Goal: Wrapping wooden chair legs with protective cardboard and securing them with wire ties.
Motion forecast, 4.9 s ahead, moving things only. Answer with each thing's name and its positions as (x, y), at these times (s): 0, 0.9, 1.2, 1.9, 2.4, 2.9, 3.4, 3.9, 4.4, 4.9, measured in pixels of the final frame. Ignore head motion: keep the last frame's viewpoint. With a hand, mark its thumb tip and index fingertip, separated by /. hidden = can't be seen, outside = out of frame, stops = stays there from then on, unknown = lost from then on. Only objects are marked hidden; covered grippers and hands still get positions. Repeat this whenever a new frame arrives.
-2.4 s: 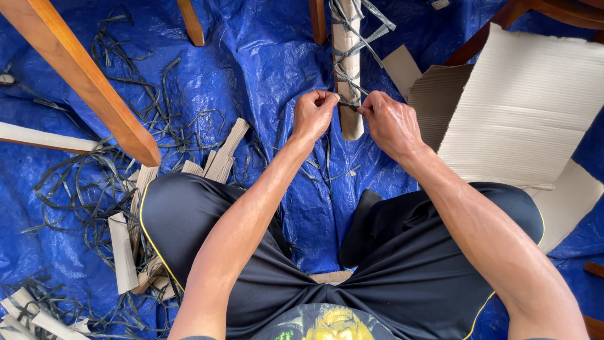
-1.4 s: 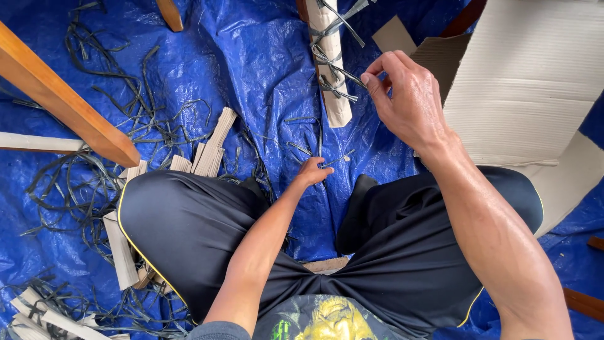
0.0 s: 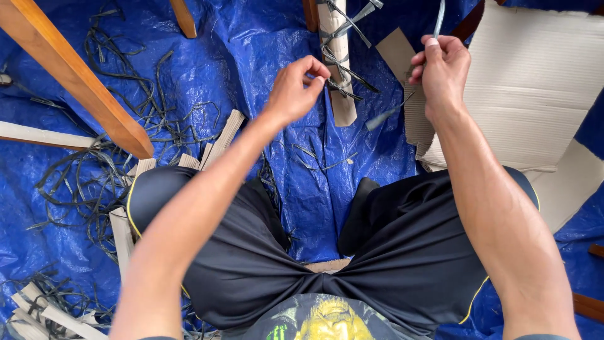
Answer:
dark grey tie strip: (427, 64) (353, 101) (350, 109) (340, 117) (342, 105) (342, 111) (340, 112) (344, 114) stops
left hand: (322, 79)/(324, 75) (330, 113)/(333, 108) (327, 110)/(326, 113) (330, 123)/(325, 124) (338, 121)/(331, 124) (348, 113)/(341, 114) (334, 112)/(339, 110) (345, 105)/(338, 126) (328, 109)/(330, 115) (320, 103)/(326, 109)
right hand: (430, 40)/(423, 42) (366, 108)/(363, 103) (369, 115)/(369, 126) (342, 130)/(349, 122) (350, 110)/(350, 104) (346, 122)/(340, 113) (345, 116)/(339, 110) (350, 118)/(353, 112) (361, 112)/(368, 114) (366, 106)/(373, 110)

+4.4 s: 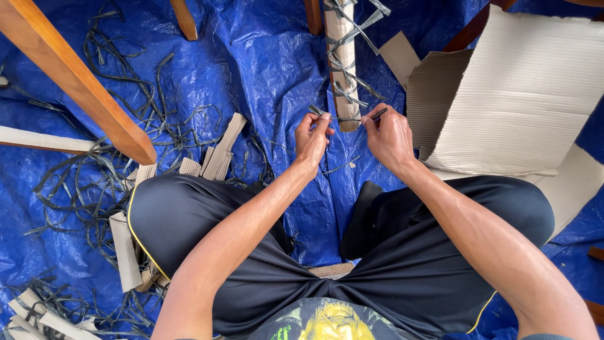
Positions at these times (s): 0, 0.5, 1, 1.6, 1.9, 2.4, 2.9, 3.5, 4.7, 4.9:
left hand: (328, 115)/(331, 121) (321, 109)/(326, 115) (340, 116)/(336, 119) (338, 103)/(336, 107) (341, 116)/(338, 117) (346, 121)/(346, 113) (349, 119)/(346, 118) (350, 117)/(353, 108) (308, 166)/(308, 164) (316, 190)/(316, 184)
right hand: (362, 119)/(369, 120) (367, 113)/(374, 116) (348, 113)/(353, 111) (347, 114)/(348, 114) (352, 110)/(356, 115) (350, 118)/(355, 117) (356, 119)/(362, 114) (357, 119)/(362, 114) (399, 100)/(403, 95) (398, 90)/(402, 87)

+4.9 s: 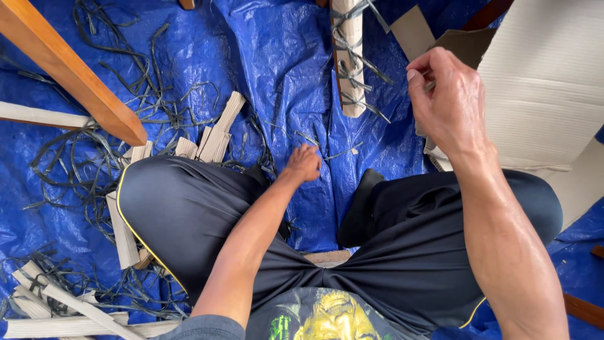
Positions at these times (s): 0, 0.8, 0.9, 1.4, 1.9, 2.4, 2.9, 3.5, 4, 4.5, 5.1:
dark grey tie strip: (308, 140) (325, 111) (326, 96) (349, 51) (352, 45) outside outside outside outside outside outside
left hand: (317, 175)/(317, 169) (324, 119)/(329, 121) (323, 102)/(328, 105) (348, 54)/(362, 19) (308, 35)/(313, 3) outside outside outside outside outside outside
right hand: (410, 73)/(415, 70) (381, 70)/(383, 71) (368, 73)/(369, 71) (347, 57)/(343, 50) (355, 46)/(352, 59) outside outside outside outside outside outside

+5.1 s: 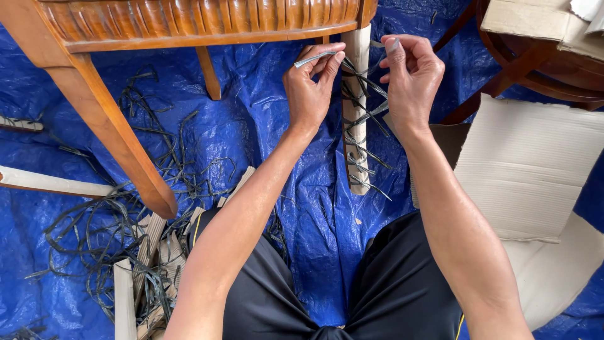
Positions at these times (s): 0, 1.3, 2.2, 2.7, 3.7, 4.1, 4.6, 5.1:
dark grey tie strip: (363, 44) (355, 66) (355, 53) (362, 55) (357, 46) (357, 44) (355, 44) (359, 38)
left hand: (342, 54)/(343, 45) (369, 65)/(370, 52) (345, 52)/(354, 39) (358, 56)/(347, 57) (317, 44)/(323, 42) (314, 40)/(320, 39) (335, 49)/(338, 52) (360, 48)/(358, 41)
right hand: (389, 39)/(382, 42) (359, 59)/(357, 48) (369, 44)/(363, 51) (367, 59)/(369, 53) (386, 41)/(393, 49) (380, 40)/(381, 47) (372, 34)/(365, 35) (361, 35)/(363, 36)

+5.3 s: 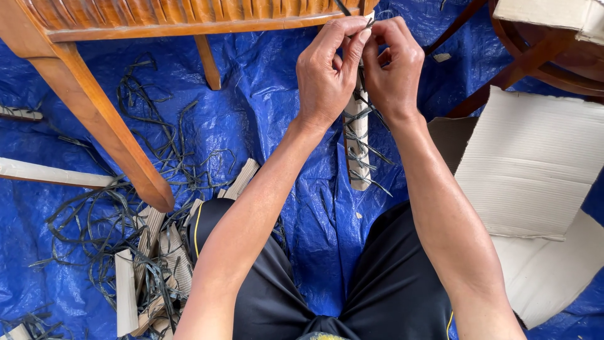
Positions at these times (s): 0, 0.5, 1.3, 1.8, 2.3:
dark grey tie strip: (368, 24) (369, 34) stops
left hand: (367, 33)/(367, 23) (362, 41)/(358, 37) (363, 41)/(358, 37) (367, 37)/(359, 39) (366, 32)/(367, 42)
right hand: (363, 31)/(365, 30) (372, 26)/(369, 37) (367, 38)/(373, 33) (374, 34)/(385, 34) (370, 41)/(375, 40)

